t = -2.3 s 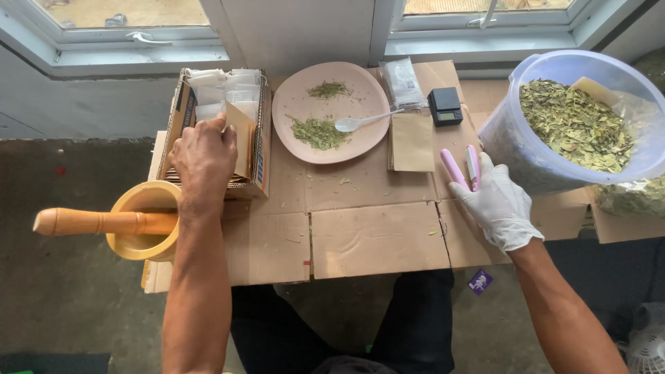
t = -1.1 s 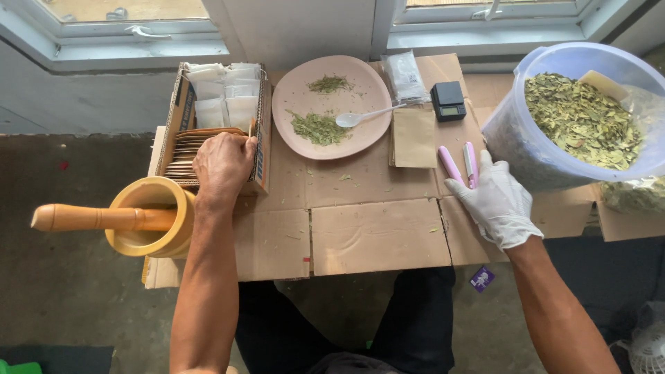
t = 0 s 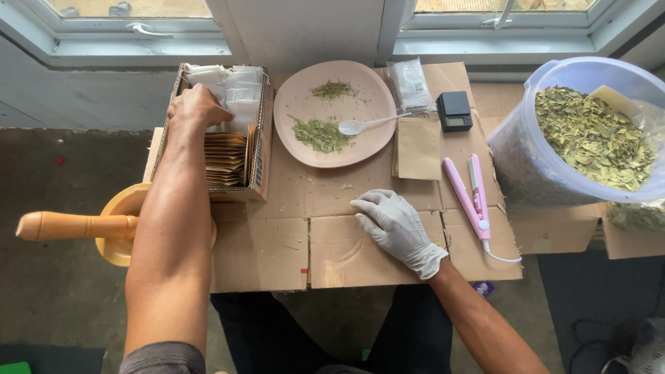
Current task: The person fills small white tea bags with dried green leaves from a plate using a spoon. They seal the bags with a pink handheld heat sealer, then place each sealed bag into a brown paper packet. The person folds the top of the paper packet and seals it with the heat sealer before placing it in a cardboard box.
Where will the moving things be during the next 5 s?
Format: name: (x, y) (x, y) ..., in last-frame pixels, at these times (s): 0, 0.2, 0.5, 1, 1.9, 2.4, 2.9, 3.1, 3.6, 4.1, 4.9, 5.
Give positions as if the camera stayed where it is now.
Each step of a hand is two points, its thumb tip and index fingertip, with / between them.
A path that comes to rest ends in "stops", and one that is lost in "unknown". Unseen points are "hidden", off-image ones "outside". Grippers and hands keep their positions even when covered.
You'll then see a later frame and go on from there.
small white tea bag: hidden hidden hidden hidden (214, 102) (368, 181) (378, 192) (366, 196) (370, 222) (383, 203) (367, 216) (366, 214)
left hand: (227, 115)/(222, 112) (235, 121)/(216, 109) (231, 120)/(221, 116) (233, 121)/(227, 115) (236, 92)/(225, 92) (353, 185)/(349, 182) (340, 221)/(326, 224) (370, 253)/(361, 204) (354, 215)/(354, 202) (311, 198)/(314, 206) (366, 231)/(332, 182) (365, 227)/(332, 181)
right hand: (358, 215)/(356, 205) (358, 214)/(356, 205) (359, 214)/(356, 204) (359, 214)/(356, 204) (361, 212)/(356, 201) (374, 177)/(381, 145) (389, 179)/(391, 173) (378, 188)/(375, 186) (377, 203)/(373, 198) (389, 191)/(390, 190) (381, 204)/(378, 198) (379, 201)/(377, 197)

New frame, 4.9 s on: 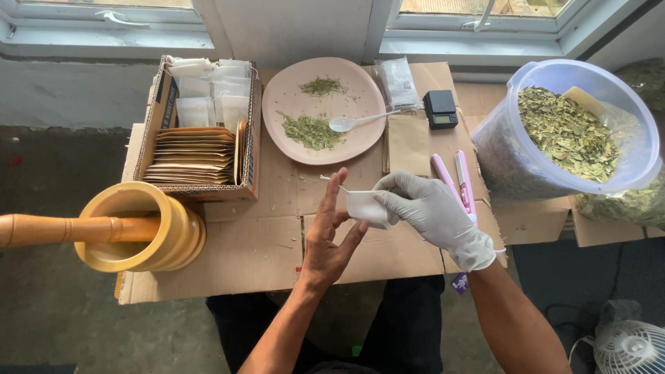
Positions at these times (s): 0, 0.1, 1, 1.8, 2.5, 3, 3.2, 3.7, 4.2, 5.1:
pink handheld heat sealer: (459, 188) (459, 188) (460, 179) (390, 208) (389, 209) (382, 213) (381, 213) (377, 210) (374, 207) (373, 203)
small white tea bag: (367, 209) (366, 207) (343, 198) (366, 220) (364, 220) (366, 223) (365, 224) (363, 219) (359, 218) (360, 212)
left hand: (365, 224)/(332, 176) (364, 220)/(331, 174) (343, 208)/(332, 154) (369, 227)/(373, 170) (366, 228)/(369, 172) (369, 221)/(361, 167) (366, 217)/(358, 166) (364, 213)/(352, 163) (360, 211)/(348, 161) (355, 206)/(332, 150)
right hand: (380, 197)/(376, 191) (378, 194)/(375, 190) (451, 195)/(462, 171) (382, 225)/(384, 199) (381, 221)/(382, 205) (376, 226)/(379, 209) (375, 226)/(379, 210) (372, 223)/(374, 207) (369, 220)/(372, 205) (369, 215)/(370, 202)

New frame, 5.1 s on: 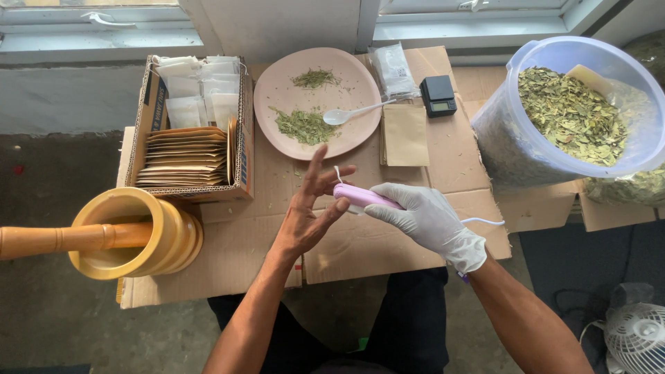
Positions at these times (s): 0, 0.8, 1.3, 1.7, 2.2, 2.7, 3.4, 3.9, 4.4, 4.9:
left hand: (348, 203)/(323, 146) (347, 212)/(353, 206) (338, 213)/(341, 216) (337, 219)/(340, 217) (340, 219)/(342, 216) (339, 219)/(343, 217) (336, 216)/(338, 218) stops

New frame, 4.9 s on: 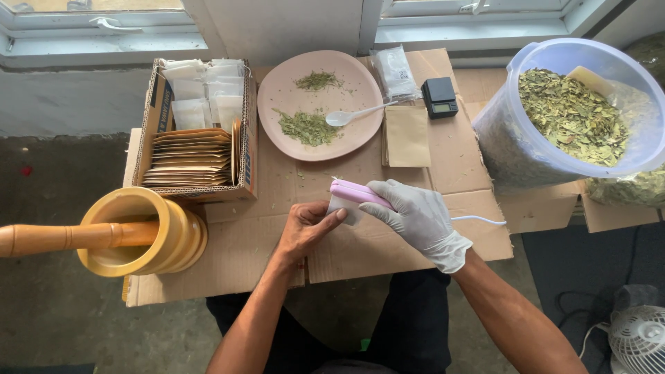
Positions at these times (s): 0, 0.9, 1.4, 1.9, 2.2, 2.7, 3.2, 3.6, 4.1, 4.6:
right hand: (364, 206)/(369, 191) (360, 204)/(362, 206) (359, 204)/(361, 206) (366, 209)/(369, 193) (366, 209)/(370, 191) (365, 213)/(369, 192) (363, 214)/(367, 188) (364, 214)/(366, 192) stops

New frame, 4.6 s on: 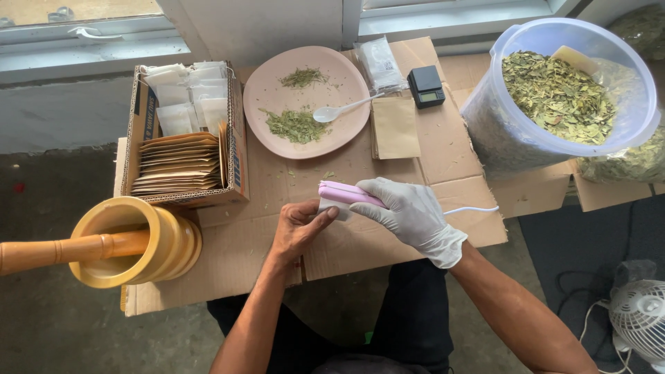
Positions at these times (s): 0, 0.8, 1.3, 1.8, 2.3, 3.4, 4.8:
pink handheld heat sealer: (354, 195) (446, 151) (445, 154) (443, 156) (449, 163) stops
small white tea bag: (335, 206) (334, 196) (333, 195) (331, 195) (331, 195) (352, 192) (366, 178)
brown paper packet: (396, 129) (396, 129) (396, 129) (396, 129) (396, 129) (351, 218) (336, 209)
left hand: (334, 212)/(337, 214) (326, 207)/(329, 214) (326, 206)/(329, 212) (327, 205)/(331, 211) (324, 205)/(326, 213) (352, 207)/(355, 206) (338, 195)/(345, 194)
right hand: (355, 206)/(357, 189) (433, 164)/(456, 137) (431, 169)/(458, 150) (428, 170)/(460, 145) (400, 171)/(395, 144) (368, 177)/(369, 153) (375, 182)/(363, 169)

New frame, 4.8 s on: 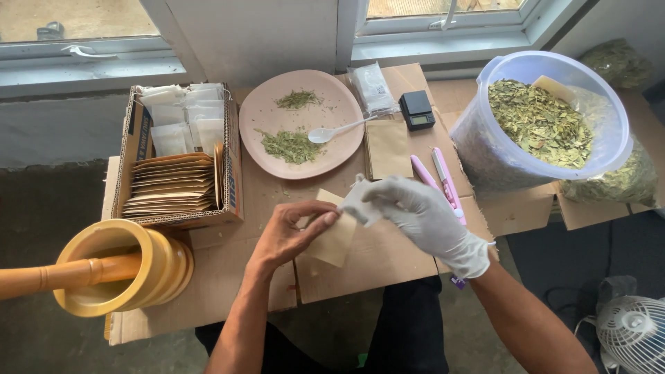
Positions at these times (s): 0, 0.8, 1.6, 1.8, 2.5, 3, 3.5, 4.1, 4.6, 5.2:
small white tea bag: (363, 201) (362, 190) (389, 232) (390, 230) (364, 196) (354, 196) (366, 187) (382, 174) (368, 177) (343, 171)
brown paper packet: (332, 231) (344, 215) (371, 221) (372, 220) (347, 209) (338, 209) (346, 209) (337, 203) (335, 203) (330, 199)
left hand: (335, 218)/(342, 215) (330, 216)/(348, 154) (387, 242)/(384, 198) (384, 242)/(384, 199) (354, 233)/(362, 169) (335, 221)/(339, 164) (348, 222)/(346, 174) (351, 220)/(332, 166) (354, 224)/(330, 165) (354, 220)/(312, 154)
right hand: (371, 204)/(359, 192) (360, 211)/(356, 201) (366, 214)/(371, 215) (368, 205)/(369, 215) (354, 212)/(360, 204) (348, 215)/(353, 205) (360, 206)/(355, 195) (385, 178)/(381, 158) (372, 178)/(369, 160) (335, 180)/(338, 140)

